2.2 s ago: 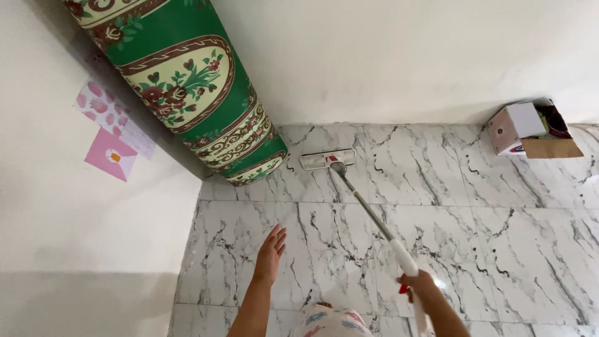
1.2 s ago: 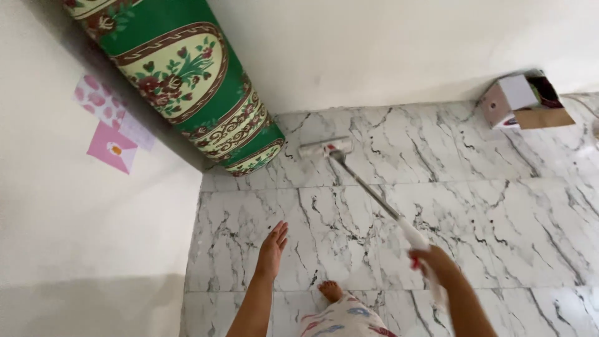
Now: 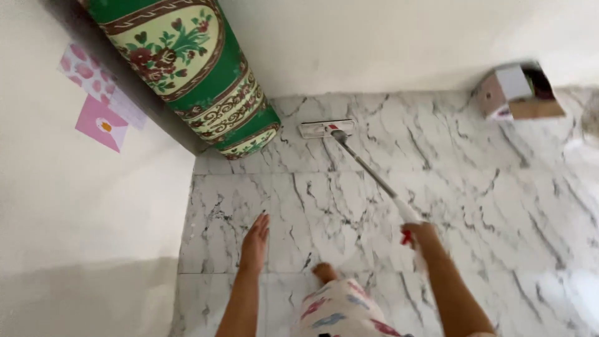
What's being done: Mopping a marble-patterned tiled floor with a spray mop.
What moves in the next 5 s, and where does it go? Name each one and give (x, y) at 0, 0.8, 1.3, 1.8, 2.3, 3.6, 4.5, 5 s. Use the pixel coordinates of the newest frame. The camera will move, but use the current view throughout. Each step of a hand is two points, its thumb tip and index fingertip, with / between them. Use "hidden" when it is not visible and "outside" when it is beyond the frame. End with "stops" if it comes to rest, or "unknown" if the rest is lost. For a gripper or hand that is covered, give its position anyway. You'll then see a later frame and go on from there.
white flat spray mop with metal pole: (377, 178) (385, 179) (369, 113) (393, 185) (406, 171) (432, 206) (422, 126) (441, 202)
left hand: (254, 224)/(260, 215) (268, 200)/(275, 195) (271, 184)/(276, 179) (278, 171)/(282, 163) (287, 178)/(293, 172) (339, 171)/(345, 167) (300, 175)/(298, 171) (356, 162)/(358, 154)
right hand: (399, 226)/(400, 232) (390, 228)/(390, 235) (361, 145)/(367, 150) (408, 243)/(408, 248) (420, 225)/(422, 225) (435, 276)/(437, 274) (411, 168)/(413, 169) (433, 264)/(435, 262)

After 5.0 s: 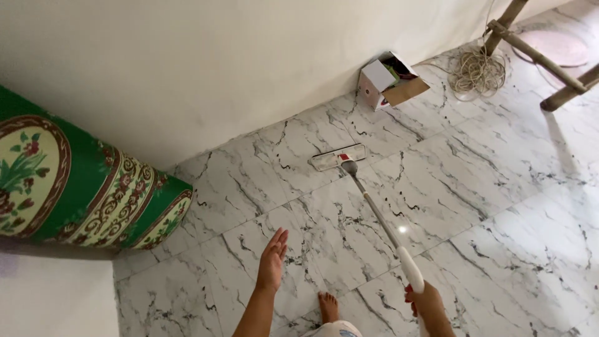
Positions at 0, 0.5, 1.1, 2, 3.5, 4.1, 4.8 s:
white flat spray mop with metal pole: (384, 224) (348, 153) (348, 185) (338, 176) (282, 198) (317, 211) (264, 221)
left hand: (278, 241)/(280, 227) (229, 275)/(233, 265) (233, 269)/(237, 254) (243, 308)/(243, 290) (237, 309)/(237, 293) (264, 310)/(259, 298) (278, 320)/(269, 315)
right hand: (405, 292)/(406, 287) (356, 192)/(357, 196) (352, 231)/(357, 231) (345, 218)/(347, 218) (318, 235)/(321, 235) (374, 218)/(371, 219) (317, 212)/(316, 211)

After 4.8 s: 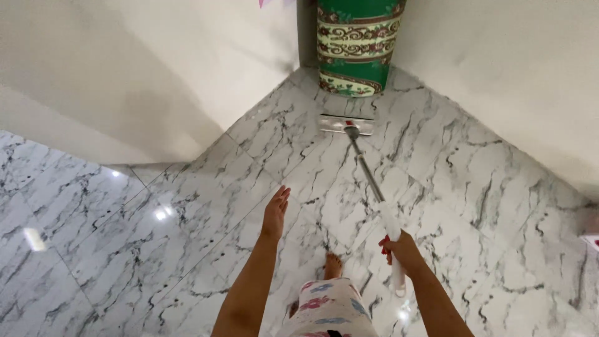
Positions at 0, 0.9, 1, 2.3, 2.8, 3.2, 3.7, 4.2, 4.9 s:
white flat spray mop with metal pole: (373, 183) (340, 178) (332, 163) (336, 148) (329, 123) (331, 144) (336, 145) (310, 168) (342, 195)
left hand: (279, 197)/(283, 186) (261, 214)/(262, 204) (261, 218)/(261, 207) (245, 153)/(253, 147) (227, 134)/(236, 127) (254, 98)/(268, 98) (275, 89)/(290, 94) (273, 83)/(287, 89) (298, 128)/(312, 134)
right hand: (383, 244)/(383, 242) (357, 227)/(362, 225) (344, 206)/(348, 206) (312, 178)/(326, 179) (306, 157)/(320, 154) (305, 192)/(323, 189) (284, 172)/(300, 177) (263, 199)/(273, 202) (287, 210)/(300, 216)

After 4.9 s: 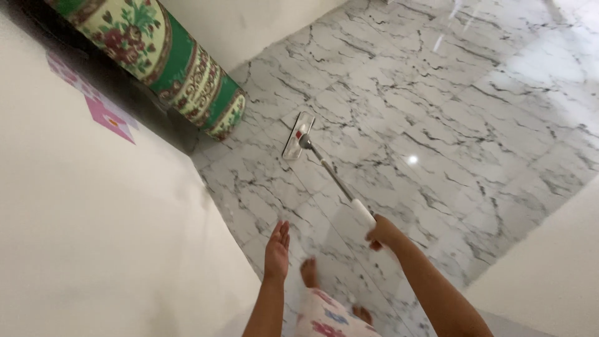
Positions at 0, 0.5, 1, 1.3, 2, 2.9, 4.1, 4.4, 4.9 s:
white flat spray mop with metal pole: (340, 183) (331, 131) (367, 215) (357, 164) (392, 192) (406, 161) (436, 200) (453, 161) (439, 227)
left hand: (277, 233)/(282, 220) (268, 184)/(272, 177) (289, 175)/(297, 169) (281, 174)/(290, 168) (303, 175)/(311, 169) (313, 189)/(319, 184) (358, 187)/(364, 182) (344, 186)/(350, 180) (349, 181)/(357, 176)
right hand: (365, 238)/(369, 225) (348, 172)/(353, 171) (367, 281)/(376, 279) (351, 207)/(360, 204) (392, 247)/(397, 246) (386, 194)/(388, 197) (414, 251)/(420, 251) (430, 193)/(436, 197) (424, 283)/(425, 282)

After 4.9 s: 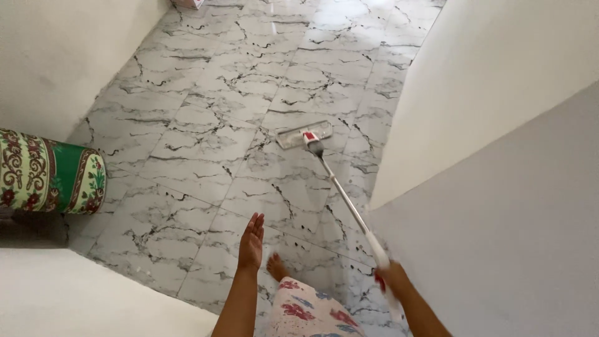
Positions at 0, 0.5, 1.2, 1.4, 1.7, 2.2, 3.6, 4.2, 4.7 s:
white flat spray mop with metal pole: (352, 208) (316, 191) (371, 213) (373, 219) (358, 180) (359, 132) (348, 156) (348, 195) (296, 160)
left hand: (249, 223)/(256, 212) (222, 261)/(232, 246) (253, 225)/(263, 213) (273, 217)/(283, 207) (253, 231)/(262, 219) (219, 259)/(229, 249) (246, 203)/(245, 197) (235, 235)/(238, 227) (201, 263)/(205, 253)
right hand: (371, 266)/(371, 264) (323, 238)/(324, 239) (388, 269)/(388, 274) (381, 282)/(383, 283) (354, 226)/(353, 229) (349, 164)/(351, 168) (359, 210)/(358, 213) (376, 255)/(375, 254) (305, 204)/(306, 203)

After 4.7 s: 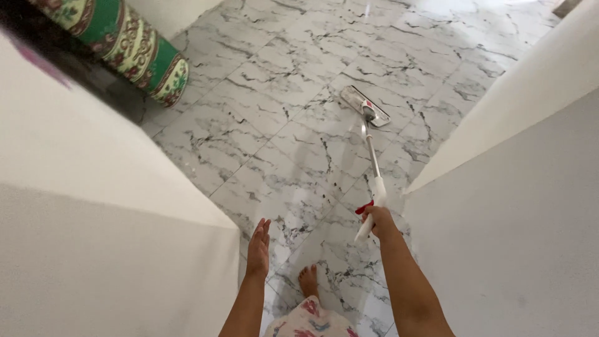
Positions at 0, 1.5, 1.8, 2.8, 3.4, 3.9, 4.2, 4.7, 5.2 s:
white flat spray mop with metal pole: (374, 164) (318, 198) (321, 235) (232, 156) (225, 174) (223, 163) (276, 183) (309, 205) (331, 202)
left hand: (259, 229)/(263, 219) (198, 281)/(206, 267) (199, 263)/(208, 250) (162, 283)/(169, 269) (179, 260)/(187, 249) (166, 261)/(171, 246) (211, 229)/(217, 215) (244, 225)/(252, 212) (249, 231)/(256, 219)
right hand: (367, 210)/(368, 209) (342, 267)/(344, 279) (355, 308)/(359, 305) (269, 189)/(267, 184) (264, 199)/(258, 191) (261, 192)/(258, 181) (316, 229)/(312, 215) (340, 259)/(340, 244) (359, 250)/(359, 241)

